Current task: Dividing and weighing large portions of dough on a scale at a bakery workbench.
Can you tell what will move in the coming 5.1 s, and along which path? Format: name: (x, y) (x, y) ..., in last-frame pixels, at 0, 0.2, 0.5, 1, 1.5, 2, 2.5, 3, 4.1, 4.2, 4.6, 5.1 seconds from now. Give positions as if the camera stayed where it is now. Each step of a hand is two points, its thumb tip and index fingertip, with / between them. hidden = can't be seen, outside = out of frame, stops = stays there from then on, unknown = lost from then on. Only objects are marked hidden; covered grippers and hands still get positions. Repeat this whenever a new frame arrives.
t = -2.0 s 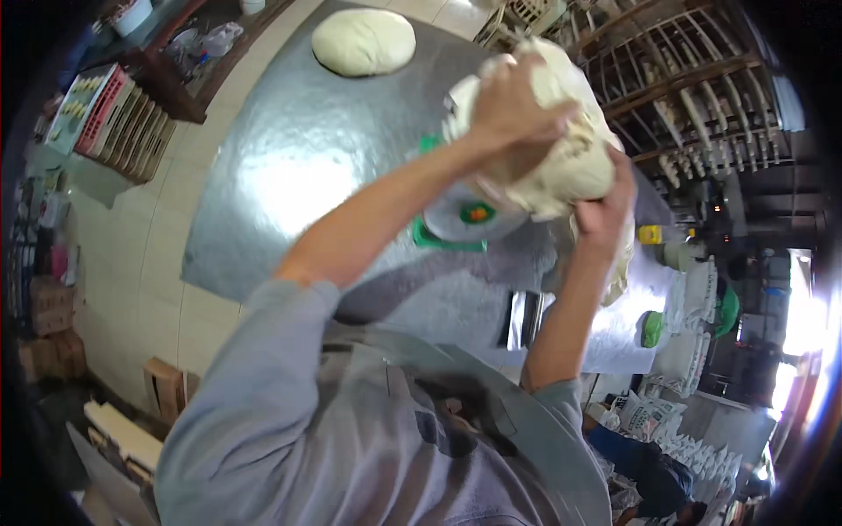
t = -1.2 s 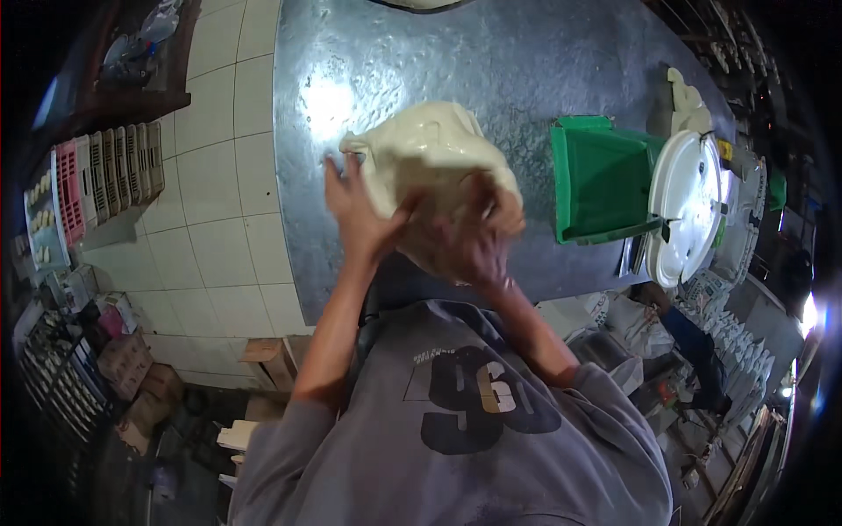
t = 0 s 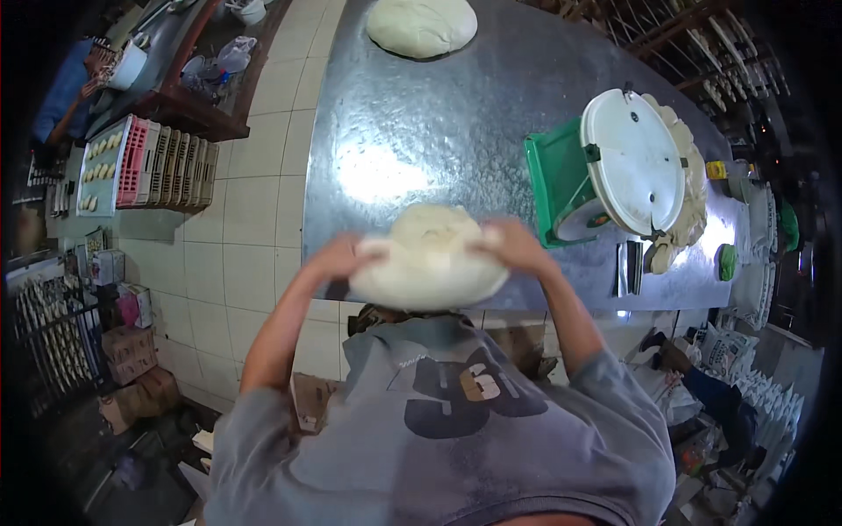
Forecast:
large dough portion: (429, 259) (422, 205) (412, 190) (436, 130) (406, 191) (389, 192) (554, 36) (528, 42) stops
irregular bulk dough mass: (687, 178) (687, 178) (687, 178) (687, 178) (687, 178) (687, 178) (687, 178) (687, 178) (659, 193) (658, 191) (659, 195) (667, 198)
metal dough scraper: (629, 267) (629, 267) (629, 267) (629, 267) (629, 267) (629, 267) (629, 267) (629, 267) (688, 161) (674, 161) (639, 164) (682, 206)
left hand: (382, 259)/(372, 250) (394, 172)/(374, 134) (464, 160)/(443, 151) (403, 235)/(385, 215) (340, 157)/(326, 153) (295, 179)/(331, 156) (240, 183)/(244, 167) (411, 241)/(405, 260) (618, 169)/(602, 154) (610, 187)/(598, 174) (609, 293)/(597, 284) (625, 245)/(610, 227)
right hand: (477, 253)/(484, 232) (496, 194)/(524, 174) (478, 174)/(470, 174) (451, 236)/(469, 222) (477, 223)/(505, 203) (444, 170)/(431, 158) (564, 107)/(565, 90) (558, 284)/(574, 277) (645, 168)/(641, 163) (630, 172)/(625, 167) (619, 156)/(614, 151) (643, 209)/(639, 207)

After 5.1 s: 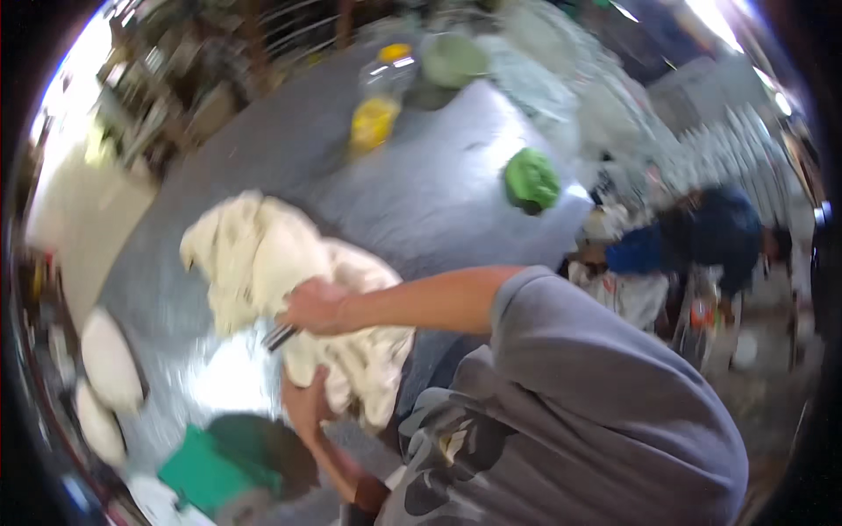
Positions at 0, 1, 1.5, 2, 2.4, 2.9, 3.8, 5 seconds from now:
large dough portion: hidden hidden (376, 376) (370, 427) (372, 414) (125, 433) (132, 430) (87, 412)
irregular bulk dough mass: (296, 296) (326, 282) (249, 283) (249, 283) (249, 283) (249, 283) (249, 283) (214, 248)
metal dough scraper: (278, 337) (302, 323) (327, 366) (288, 404) hidden hidden (398, 363) (304, 340)
left hand: (324, 371)/(303, 360) (357, 406)/(338, 400) (361, 364)/(327, 344) (396, 489)/(376, 490) (403, 490)/(375, 488) unknown
right hand: (305, 317)/(301, 316) (306, 308)/(305, 306) (372, 305)/(364, 302) (340, 334)/(346, 321) (367, 406)/(361, 401) (115, 459)/(105, 446) (413, 285)/(419, 276) (299, 272)/(293, 252)

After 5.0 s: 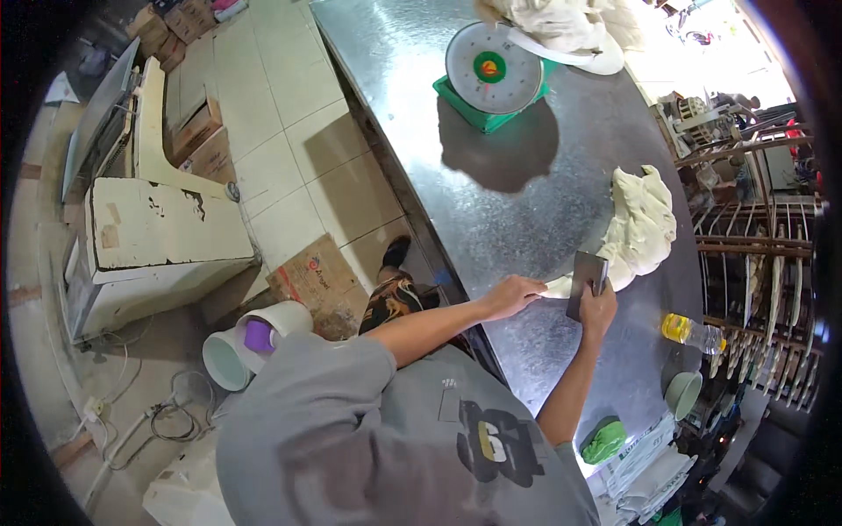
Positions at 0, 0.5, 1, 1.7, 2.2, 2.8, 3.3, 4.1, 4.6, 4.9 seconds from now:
large dough portion: (559, 24) (545, 43) (541, 65) (531, 39) (531, 39) (531, 39) (531, 39) (556, 63) outside (383, 47)
metal dough scraper: (587, 284) (535, 264) (624, 92) (412, 36) (446, 366) (507, 326) (506, 277) (472, 188) stops
left hand: (539, 297)/(544, 287) (499, 36)/(530, 5) (570, 23)/(565, 12) unknown
right hand: (590, 283)/(599, 282) (540, 259)/(552, 254) (603, 92)/(620, 111) (422, 27)/(454, 23) (460, 370)/(473, 380) (518, 321)/(518, 330) (512, 268)/(525, 280) (610, 128)/(624, 142) outside (347, 46)/(371, 44)

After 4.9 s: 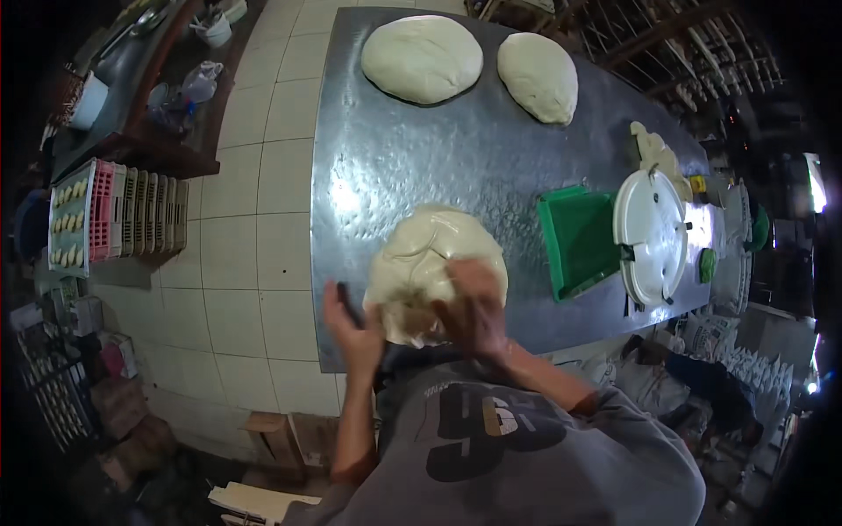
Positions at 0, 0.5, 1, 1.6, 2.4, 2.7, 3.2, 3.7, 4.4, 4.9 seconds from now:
large dough portion: (435, 274) (448, 286) (535, 252) (449, 246) (504, 212) (444, 310) (437, 266) (566, 292) (449, 279) (422, 270)
left hand: (371, 304)/(339, 281) (439, 217)/(449, 233) (518, 339)/(505, 306) (407, 204)/(381, 167) (448, 318)/(407, 286) (395, 318)/(385, 321) (465, 221)/(447, 200) (522, 365)/(504, 251) (421, 235)/(390, 205) (466, 224)/(443, 219)
right hand: (426, 318)/(429, 287) (469, 225)/(464, 245) (578, 330)/(581, 284) (517, 234)/(541, 211) (523, 323)/(531, 287) (480, 311)/(491, 298) (487, 271)/(486, 254) (607, 258)/(611, 201) (479, 287)/(515, 247) (480, 254)/(474, 248)

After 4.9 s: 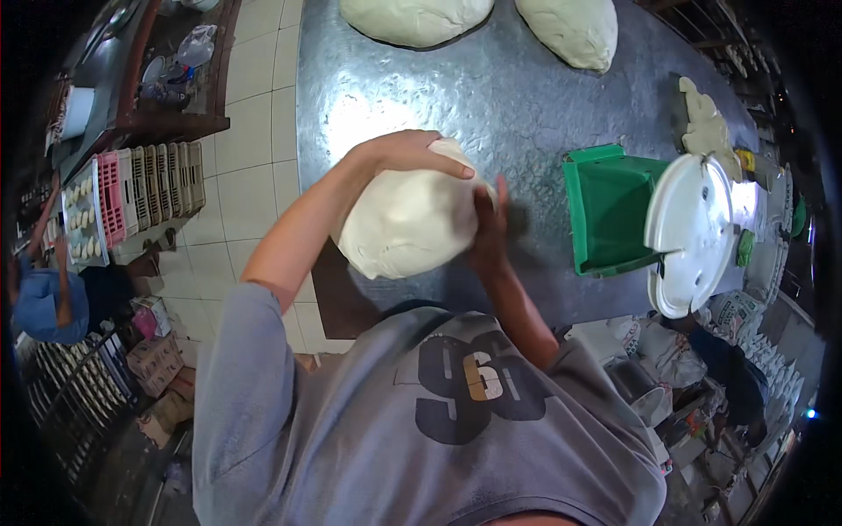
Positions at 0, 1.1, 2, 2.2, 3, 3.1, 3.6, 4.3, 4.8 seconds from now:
large dough portion: (412, 213) (405, 119) stops
irregular bulk dough mass: (707, 126) (707, 126) (707, 126) (707, 126) (707, 126) (707, 126) (720, 154) (714, 128) (714, 128)
metal dough scraper: (664, 287) (664, 287) (664, 287) (664, 287) (740, 244) (766, 209) (710, 119) (739, 149) (756, 155)
left hand: (461, 162)/(443, 155) (356, 208)/(344, 188) (309, 264)/(325, 274) (413, 272)/(411, 296) (655, 206)/(650, 198) (668, 161)/(655, 144) (677, 191)/(666, 176) (688, 165)/(672, 145) (677, 219)/(670, 205)
right hand: (482, 196)/(481, 187) (521, 202)/(552, 169) (514, 228)/(503, 215) (547, 276)/(548, 269) (686, 210)/(689, 205) (720, 180)/(723, 174) (670, 106)/(665, 103) (701, 138)/(695, 131) (717, 140)/(709, 132)

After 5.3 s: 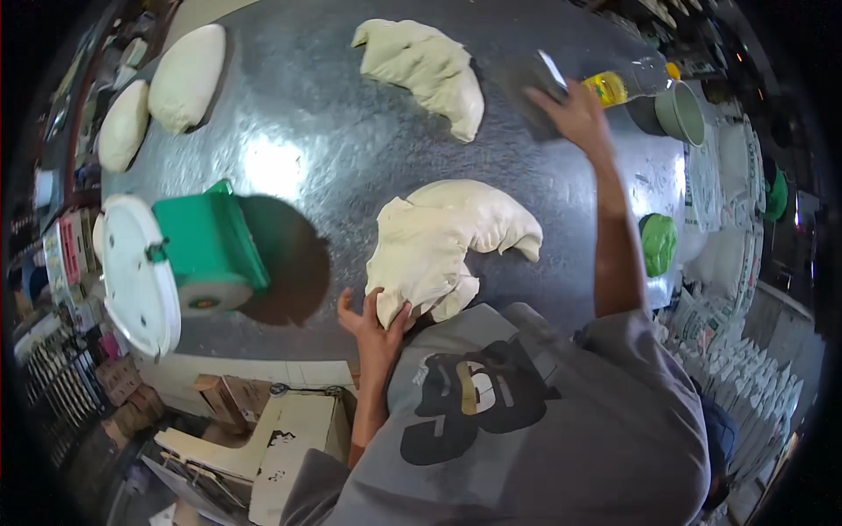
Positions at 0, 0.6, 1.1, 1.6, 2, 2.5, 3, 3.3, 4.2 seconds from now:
large dough portion: (441, 243) (415, 268) (122, 219) (156, 226) (136, 249) (112, 333) stops
irregular bulk dough mass: (424, 68) (424, 68) (424, 68) (424, 68) (424, 68) (424, 68) (398, 45) (427, 33) (516, 182)
metal dough scraper: (533, 92) hidden hidden (141, 125) hidden (487, 306) (560, 279) (588, 237) (535, 275)
left hand: (410, 302)/(389, 282) (418, 399)/(393, 386) (160, 359)/(141, 350) (156, 327)/(136, 293) (138, 310)/(99, 314) (388, 267)/(383, 262) (458, 88)/(440, 69) (548, 26)/(540, 8) (358, 296)/(354, 287)
right hand: (517, 99)/(524, 91) (502, 301)/(476, 276) (145, 152)/(143, 108) (154, 149)/(159, 112) unknown

